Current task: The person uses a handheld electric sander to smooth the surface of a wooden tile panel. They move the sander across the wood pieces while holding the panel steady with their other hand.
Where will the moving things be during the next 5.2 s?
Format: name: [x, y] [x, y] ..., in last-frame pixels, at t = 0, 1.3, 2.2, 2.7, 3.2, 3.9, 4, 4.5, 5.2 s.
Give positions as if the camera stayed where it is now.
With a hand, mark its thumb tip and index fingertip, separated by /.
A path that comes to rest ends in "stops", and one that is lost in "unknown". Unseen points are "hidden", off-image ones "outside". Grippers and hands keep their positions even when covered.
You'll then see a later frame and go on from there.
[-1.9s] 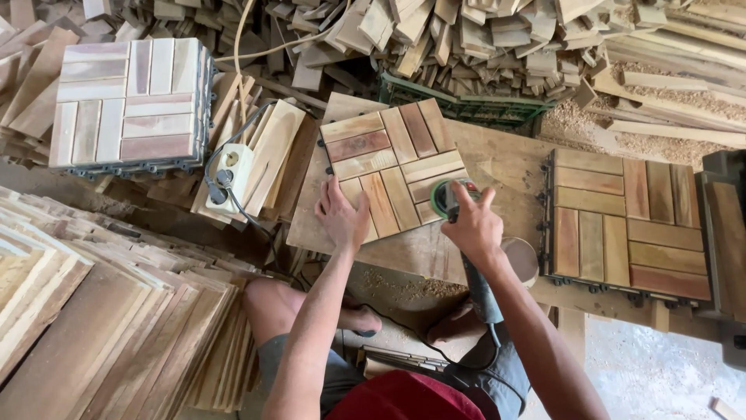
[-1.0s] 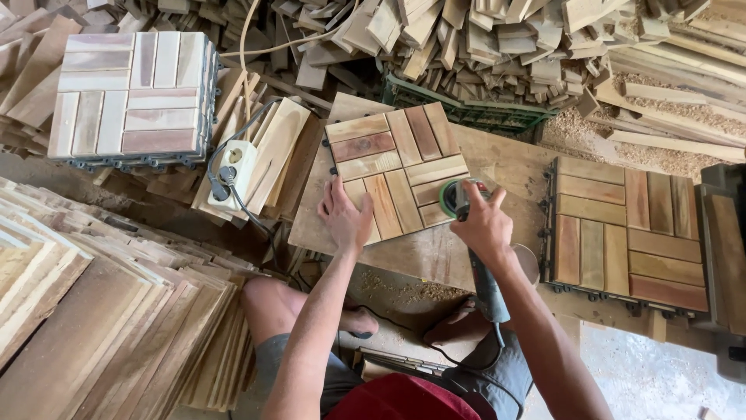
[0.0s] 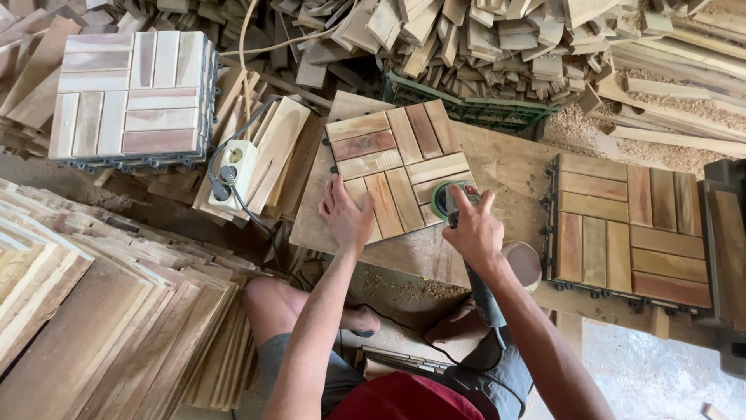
blue-grey electric sander with green disc: [472, 253] [480, 256] [454, 254] [485, 245] [460, 252] [487, 234] [472, 235] [463, 236] [443, 230]
right hand: [452, 231]/[455, 188] [463, 232]/[468, 191] [430, 232]/[430, 189] [466, 220]/[475, 180] [438, 228]/[438, 189] [469, 206]/[478, 169] [454, 208]/[460, 170] [445, 212]/[446, 174] [420, 204]/[420, 166]

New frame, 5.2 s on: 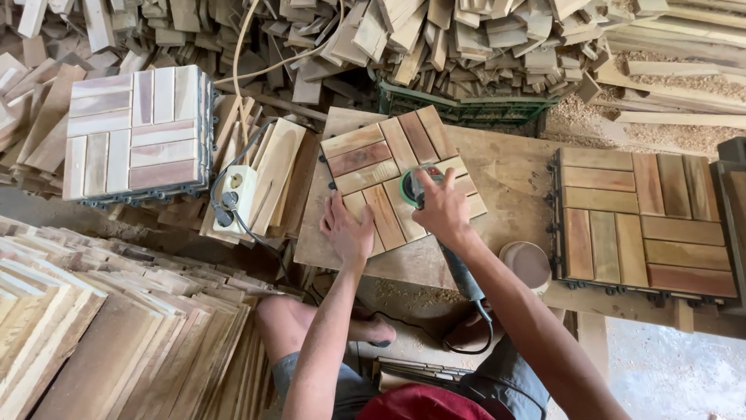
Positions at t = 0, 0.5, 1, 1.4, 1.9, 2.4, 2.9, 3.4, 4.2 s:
blue-grey electric sander with green disc: [446, 236] [476, 221] [442, 228] [469, 214] [421, 218] [472, 200] [435, 218] [485, 208] [512, 220]
left hand: [369, 210]/[340, 194] [371, 210]/[341, 193] [369, 209]/[341, 192] [371, 208]/[341, 192] [369, 206]/[340, 191] [371, 208]/[341, 191] [368, 205]/[340, 190] [369, 208]/[340, 191] [357, 148]/[358, 125]
right hand: [421, 212]/[417, 173] [451, 198]/[458, 158] [417, 205]/[414, 166] [449, 190]/[451, 151] [397, 198]/[389, 161] [454, 178]/[455, 141] [410, 198]/[402, 158] [465, 186]/[468, 149] [491, 207]/[503, 161]

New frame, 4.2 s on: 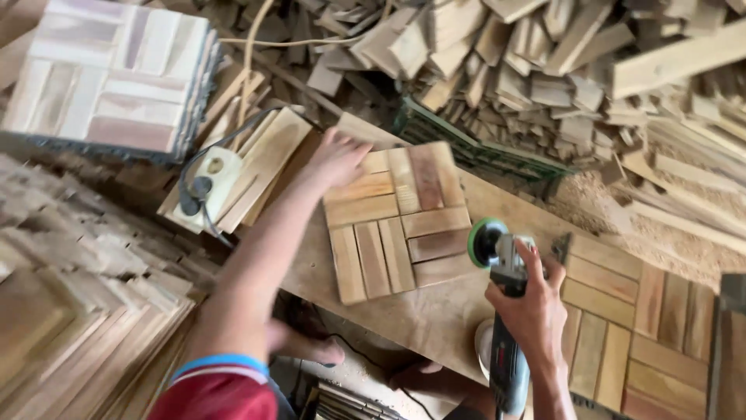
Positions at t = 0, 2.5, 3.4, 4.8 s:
blue-grey electric sander with green disc: [511, 313] [437, 329] [428, 327] [464, 336]
square slatted wooden tile panel: [399, 217] [392, 242] stops
left hand: [364, 167]/[373, 142] [454, 385]/[440, 365] [444, 379]/[433, 360] [414, 340]/[416, 329]

